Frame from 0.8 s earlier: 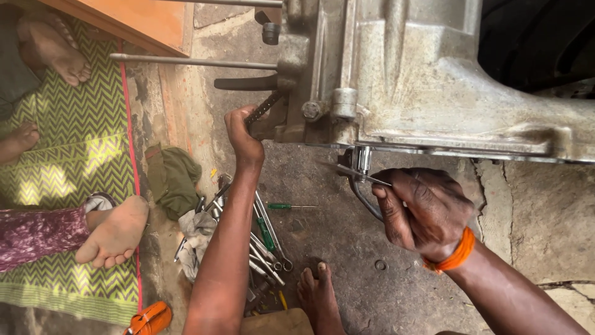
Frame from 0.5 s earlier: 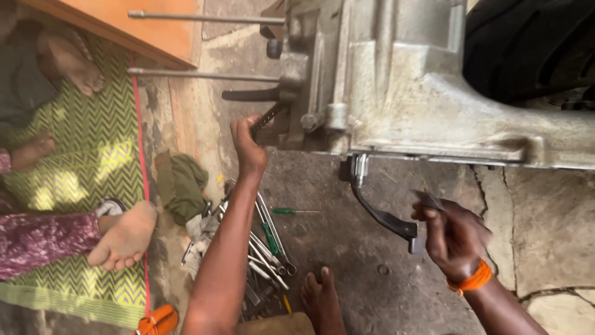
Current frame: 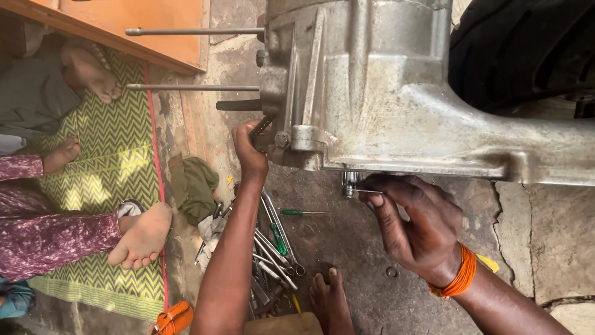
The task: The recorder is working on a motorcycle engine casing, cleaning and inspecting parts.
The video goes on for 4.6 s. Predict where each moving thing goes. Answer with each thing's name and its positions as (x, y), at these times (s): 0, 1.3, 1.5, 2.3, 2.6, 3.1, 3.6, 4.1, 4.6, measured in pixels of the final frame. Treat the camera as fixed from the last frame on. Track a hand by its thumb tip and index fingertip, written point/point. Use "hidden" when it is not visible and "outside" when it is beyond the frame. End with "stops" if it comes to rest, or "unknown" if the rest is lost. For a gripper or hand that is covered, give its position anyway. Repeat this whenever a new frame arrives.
thin metal scraper blade: (363, 191) (336, 193) (338, 192) (410, 214) (375, 204) (354, 205) (351, 205) (354, 199) (347, 214)
left hand: (260, 130)/(261, 127) (262, 131)/(261, 130) (259, 131)/(260, 129) (255, 146)/(254, 136) (256, 140)/(255, 135) (266, 140)/(253, 134) (272, 144)/(250, 132) (266, 142)/(249, 133) (259, 146)/(244, 141)
right hand: (376, 195)/(377, 188) (370, 196)/(373, 188) (376, 200)/(376, 193) (416, 219)/(412, 210) (397, 208)/(397, 201) (382, 209)/(383, 205) (377, 214)/(379, 203) (378, 211)/(380, 202) (368, 222)/(369, 205)

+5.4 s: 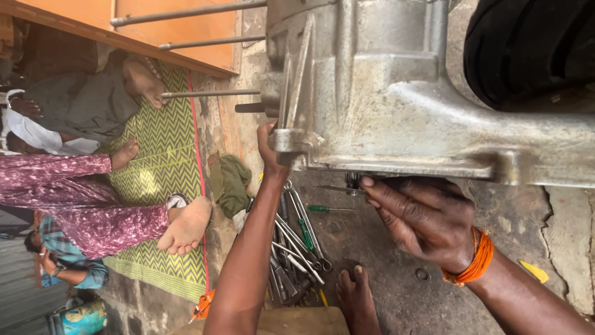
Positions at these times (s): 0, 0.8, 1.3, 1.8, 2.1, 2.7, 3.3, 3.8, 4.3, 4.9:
thin metal scraper blade: (344, 190) (360, 186) (361, 185) (354, 180) (356, 181) (360, 182) (356, 182) (359, 186) (352, 188) (387, 191)
left hand: (304, 142)/(280, 124) (291, 128)/(282, 121) (289, 126)/(284, 122) (286, 126)/(281, 121) stops
right hand: (374, 203)/(369, 183) (389, 203)/(385, 184) (390, 199)/(389, 178) (388, 197)/(385, 178) (385, 197)/(382, 177) (389, 198)/(386, 178) (389, 200)/(389, 177) (388, 199)/(385, 180) (394, 211)/(381, 188) (407, 201)/(410, 181)

